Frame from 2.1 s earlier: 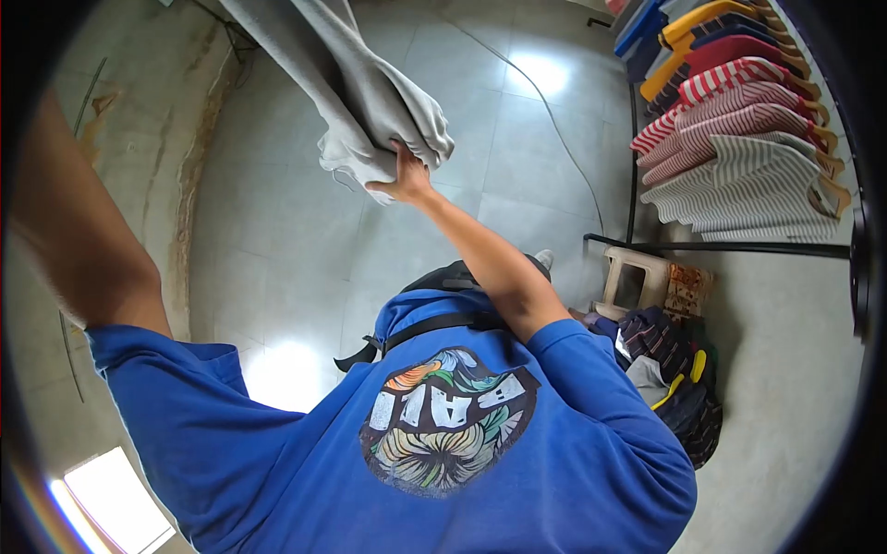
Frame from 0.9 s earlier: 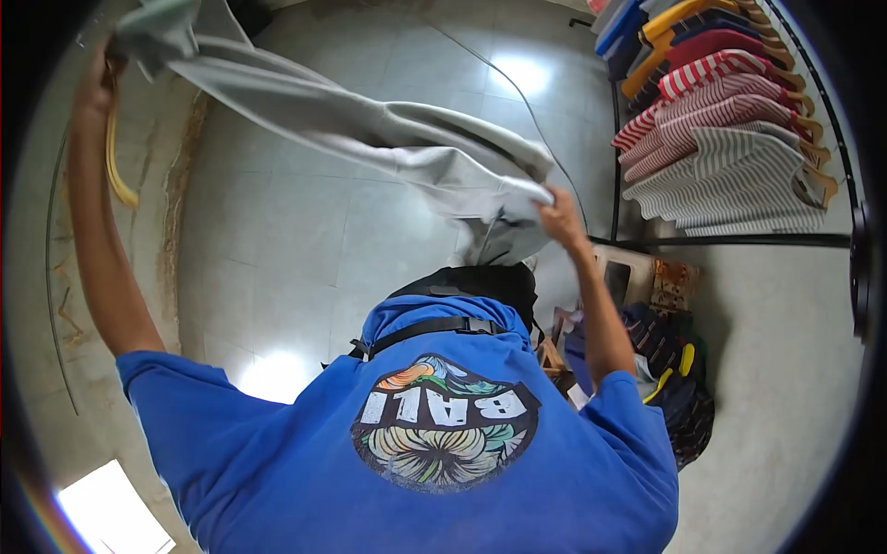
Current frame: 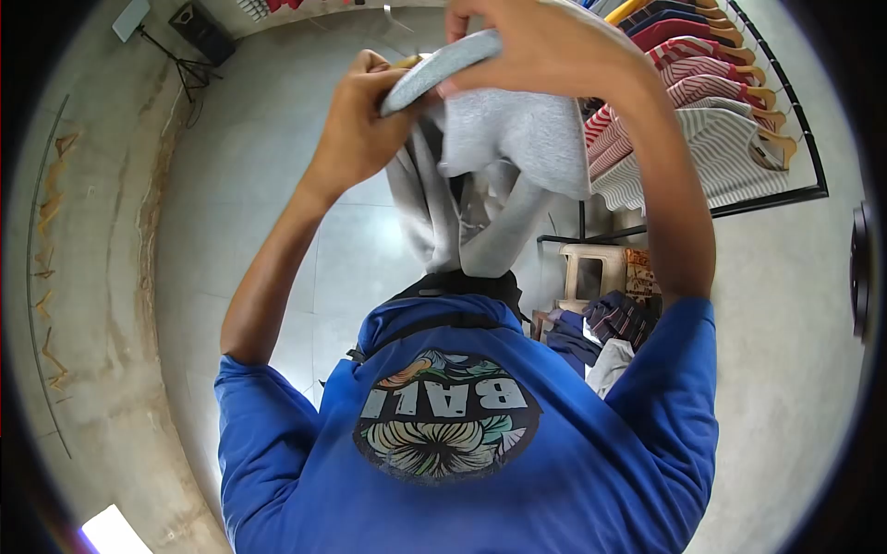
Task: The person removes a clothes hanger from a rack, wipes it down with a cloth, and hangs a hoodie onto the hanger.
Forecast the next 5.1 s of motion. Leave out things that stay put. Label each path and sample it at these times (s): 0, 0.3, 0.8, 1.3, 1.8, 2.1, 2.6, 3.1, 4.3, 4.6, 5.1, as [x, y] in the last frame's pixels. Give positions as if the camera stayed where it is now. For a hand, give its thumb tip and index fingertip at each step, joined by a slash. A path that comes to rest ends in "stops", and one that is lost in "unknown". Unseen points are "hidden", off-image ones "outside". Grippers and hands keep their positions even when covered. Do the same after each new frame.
light grey hoodie: [492, 152] [466, 153] [420, 181] [428, 204] [450, 208] [434, 146] [351, 131] [306, 145] [422, 161] [407, 169] [391, 189]
wooden clothes hanger: [405, 62] [375, 69] [361, 118] [389, 149] [404, 127] [537, 28] [532, 96] [445, 94] [525, 133] [503, 144] [499, 111]
left hand: [434, 107]/[431, 84] [391, 103]/[397, 96] [382, 151]/[377, 147] [397, 196]/[384, 183] [397, 180]/[400, 167] [373, 111]/[369, 113] [277, 53]/[305, 56] [198, 91]/[231, 85] [366, 117]/[380, 124] [368, 96]/[378, 106] [364, 93]/[367, 123]
right hand: [466, 55]/[481, 35] [574, 113]/[574, 86] [496, 127]/[494, 134] [417, 89]/[402, 87] [472, 154]/[441, 149] outside [491, 105]/[510, 121] [414, 106]/[430, 110] [485, 165]/[508, 180] [504, 158]/[509, 182] [525, 110]/[482, 140]

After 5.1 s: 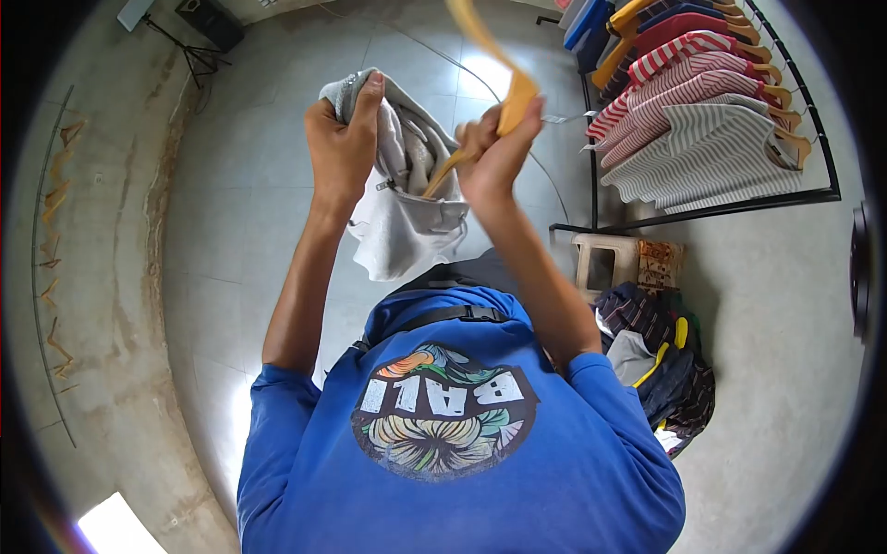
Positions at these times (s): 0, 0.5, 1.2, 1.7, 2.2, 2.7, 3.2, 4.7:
light grey hoodie: [402, 180] [419, 176] [445, 173] [435, 175] [449, 180] [478, 169] [433, 191] [423, 197]
wooden clothes hanger: [517, 100] [484, 142] [498, 210] [494, 197] [449, 199] [480, 114] [491, 106] [536, 148]
left hand: [374, 79]/[377, 111] [374, 84]/[374, 98] [359, 79]/[357, 108] [357, 90]/[352, 116] [412, 116]/[390, 138] [364, 152]/[361, 144] [414, 119]/[428, 119] [328, 148]/[366, 120]
right hand: [545, 100]/[499, 130] [502, 132]/[460, 147] [533, 208]/[497, 218] [526, 197]/[496, 214] [449, 190]/[450, 197] [470, 95]/[493, 109] [463, 122]/[472, 106] [505, 133]/[496, 134]

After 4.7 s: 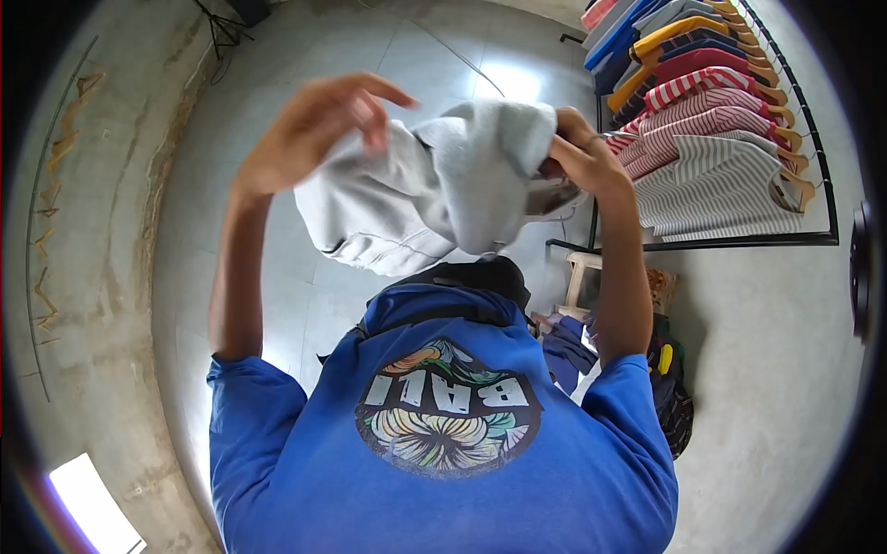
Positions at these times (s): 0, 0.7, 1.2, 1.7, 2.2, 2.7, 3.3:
light grey hoodie: [443, 187] [471, 203] [435, 190] [471, 189] [460, 207] [464, 178] [487, 195]
wooden clothes hanger: [557, 155] [601, 172] [576, 170] [548, 141] [511, 158] [568, 114] [482, 107]
left hand: [374, 117]/[407, 102] [397, 203]/[419, 198] [302, 193]/[298, 175] [415, 146]/[417, 143] [411, 154]/[411, 136] [318, 196]/[321, 175] [468, 138]/[466, 110]
right hand: [531, 137]/[521, 138] [575, 163]/[564, 145] [584, 147]/[562, 149] [541, 114]/[532, 121] [488, 138]/[496, 155] [565, 94]/[555, 99] [455, 88]/[480, 100]

